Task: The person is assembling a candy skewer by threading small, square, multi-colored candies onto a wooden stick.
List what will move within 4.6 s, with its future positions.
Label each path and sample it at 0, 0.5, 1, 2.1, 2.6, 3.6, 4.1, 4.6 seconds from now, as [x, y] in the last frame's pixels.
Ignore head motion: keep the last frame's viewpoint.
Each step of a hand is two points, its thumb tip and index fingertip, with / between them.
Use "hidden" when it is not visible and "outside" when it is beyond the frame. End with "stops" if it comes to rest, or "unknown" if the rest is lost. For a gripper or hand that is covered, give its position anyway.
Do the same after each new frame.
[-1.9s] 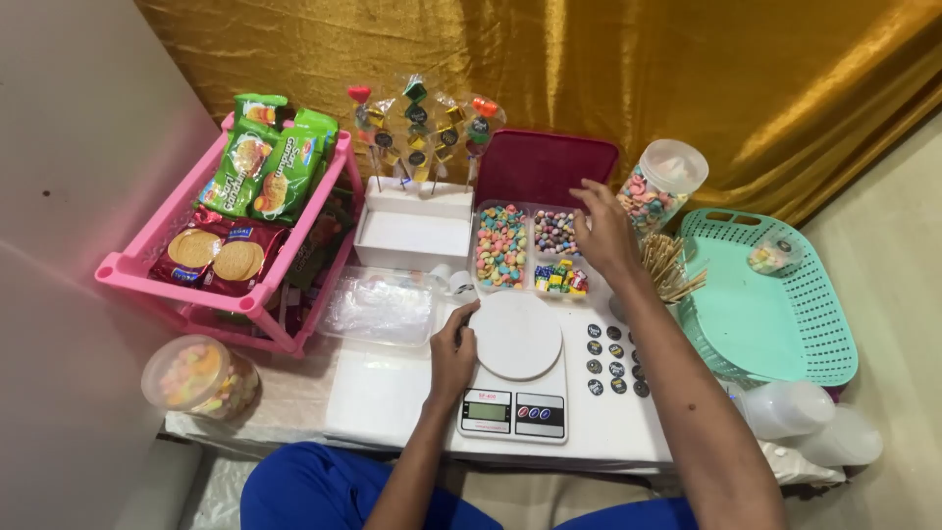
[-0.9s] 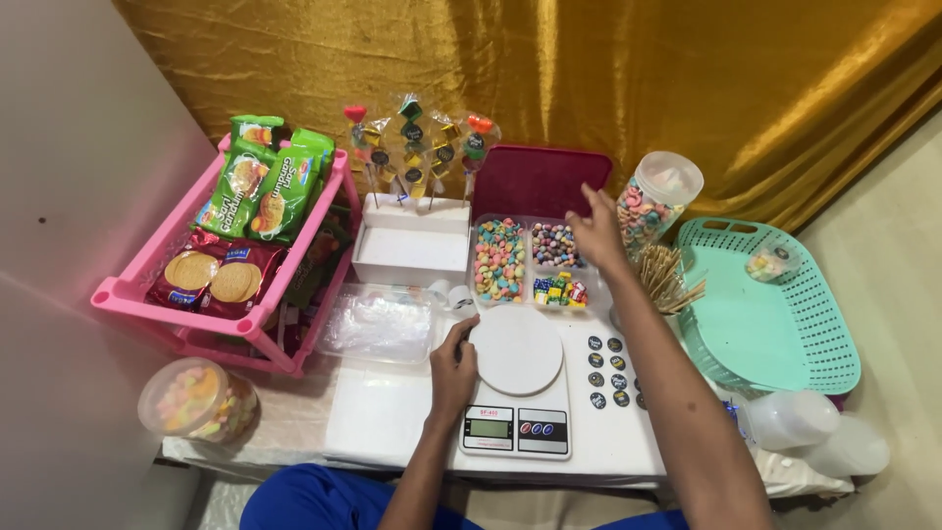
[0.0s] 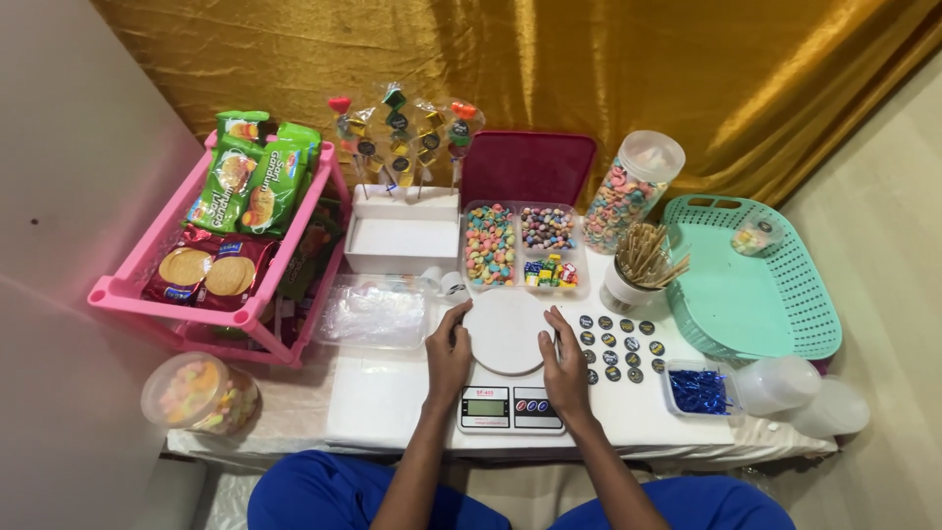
right hand: [542, 332]/[544, 314] [548, 328]/[551, 313] [550, 330]/[551, 312] [550, 331]/[550, 309] [549, 332]/[552, 312] [678, 277]/[677, 266] [654, 279]/[655, 272] [682, 273]/[684, 266]

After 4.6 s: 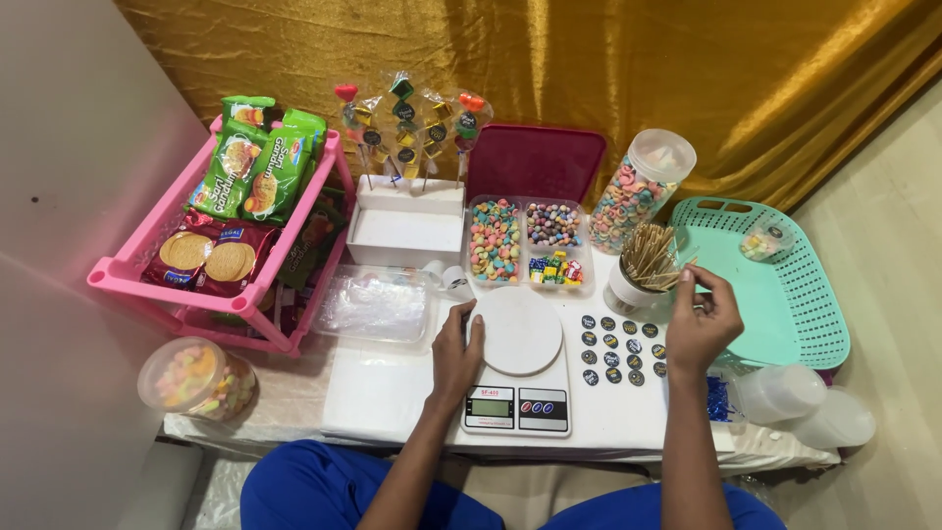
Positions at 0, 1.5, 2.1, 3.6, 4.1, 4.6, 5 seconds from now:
wooden skewer stick: [683, 266] [694, 319] [586, 322] [588, 315] [567, 328] [514, 355] [510, 358]
yellow square candy: hidden hidden hidden hidden [501, 280] [469, 326] [464, 327]
left hand: [478, 319]/[477, 308] [472, 319]/[475, 311] [473, 319]/[478, 312] [564, 258]/[548, 248] [506, 278]/[498, 277] [464, 333]/[469, 323] [458, 331]/[465, 322]
right hand: [690, 274]/[691, 266] [693, 363]/[694, 352] [574, 359]/[572, 355] [583, 355]/[579, 353] [572, 359]/[571, 348] [544, 384]/[535, 365] [546, 386]/[539, 369]

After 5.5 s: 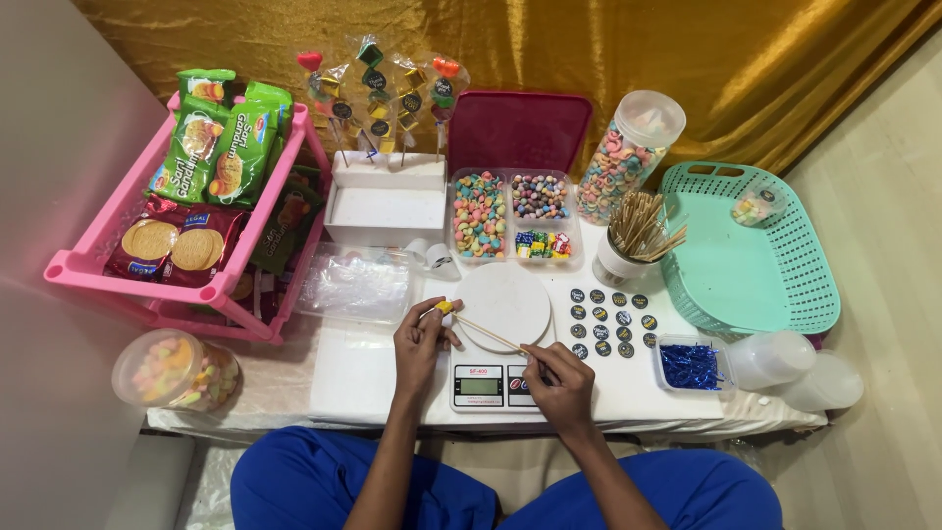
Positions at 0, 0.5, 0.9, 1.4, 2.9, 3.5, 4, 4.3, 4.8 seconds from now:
yellow square candy: [445, 308] [458, 316] [463, 320] [467, 318] [475, 309] stops
left hand: [438, 314]/[445, 300] [453, 322]/[458, 305] [459, 327]/[463, 308] [460, 328]/[462, 303] [473, 310]/[475, 315] [474, 315]/[476, 323] stops

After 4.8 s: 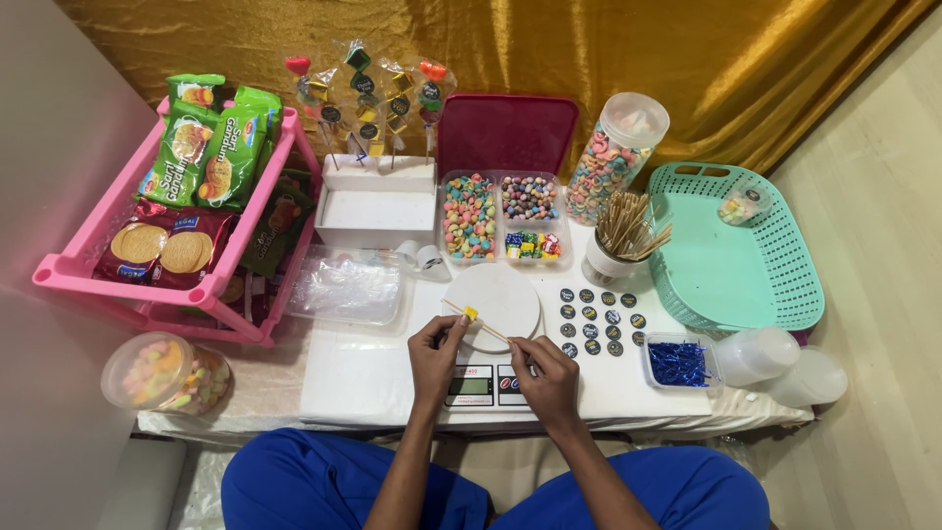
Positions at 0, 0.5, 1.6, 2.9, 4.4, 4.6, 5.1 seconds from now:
wooden skewer stick: [484, 324] [486, 322] [501, 314] [503, 317] [487, 327] stops
yellow square candy: [471, 314] [471, 312] [488, 301] [487, 302] [474, 318] stops
yellow square candy: hidden hidden hidden [519, 222] [442, 296] stops
left hand: [469, 319]/[470, 321] [467, 319]/[470, 323] [453, 313]/[464, 322] [525, 227]/[513, 225] [441, 303]/[441, 291] stops

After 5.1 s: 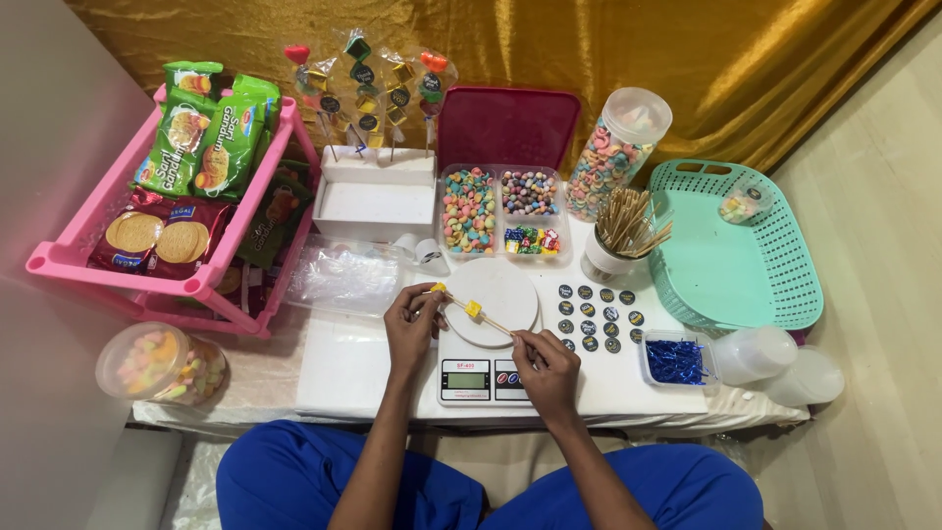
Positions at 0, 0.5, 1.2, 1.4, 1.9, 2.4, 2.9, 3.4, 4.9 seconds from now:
yellow square candy: [474, 309] [472, 310] [472, 305] [472, 306] [473, 303] [470, 303] [482, 297] stops
yellow square candy: [440, 289] [444, 292] [457, 296] [459, 297] [461, 297] [460, 296] [471, 290] stops
left hand: [440, 293]/[435, 286] [451, 300]/[440, 288] [461, 308]/[453, 289] [462, 310]/[454, 290] [461, 308]/[456, 289] [459, 306]/[455, 288] [460, 304]/[452, 286] [452, 277]/[458, 282] [440, 290]/[436, 278]

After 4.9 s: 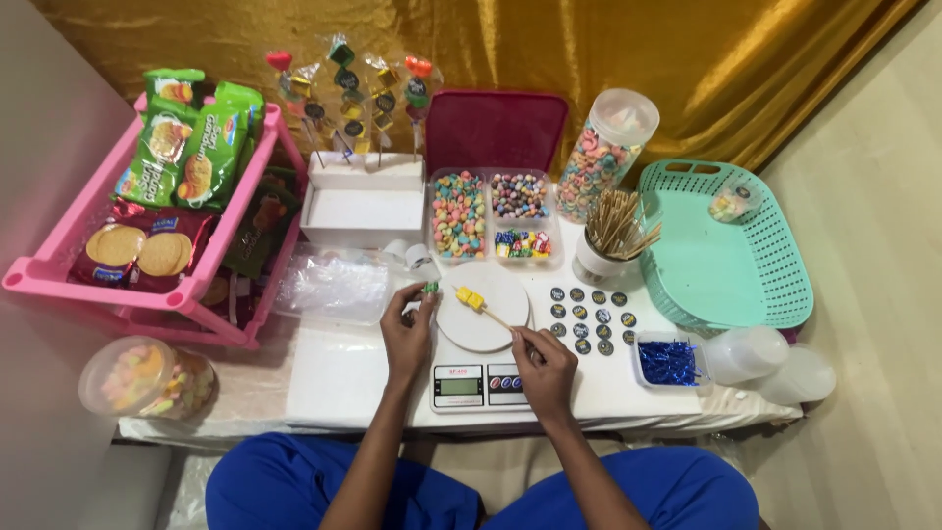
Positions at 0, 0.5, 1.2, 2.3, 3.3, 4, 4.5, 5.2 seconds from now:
wooden skewer stick: [489, 314] [478, 323] [478, 323] [477, 322] [506, 305] stops
yellow square candy: [475, 302] [461, 312] [461, 311] [461, 312] [493, 292] stops
yellow square candy: [464, 294] [449, 306] [449, 305] [450, 304] [484, 283] stops
green square candy: [430, 289] [431, 294] [435, 297] [439, 297] [475, 275] stops
left hand: [431, 296]/[427, 285] [433, 299]/[425, 293] [439, 304]/[428, 293] [437, 305]/[433, 294] [439, 303]/[435, 288] [491, 430]/[495, 347] unknown
right hand: [515, 333]/[512, 327] [506, 339]/[501, 335] [507, 336]/[502, 332] [502, 338]/[497, 332] [528, 327]/[525, 320] stops

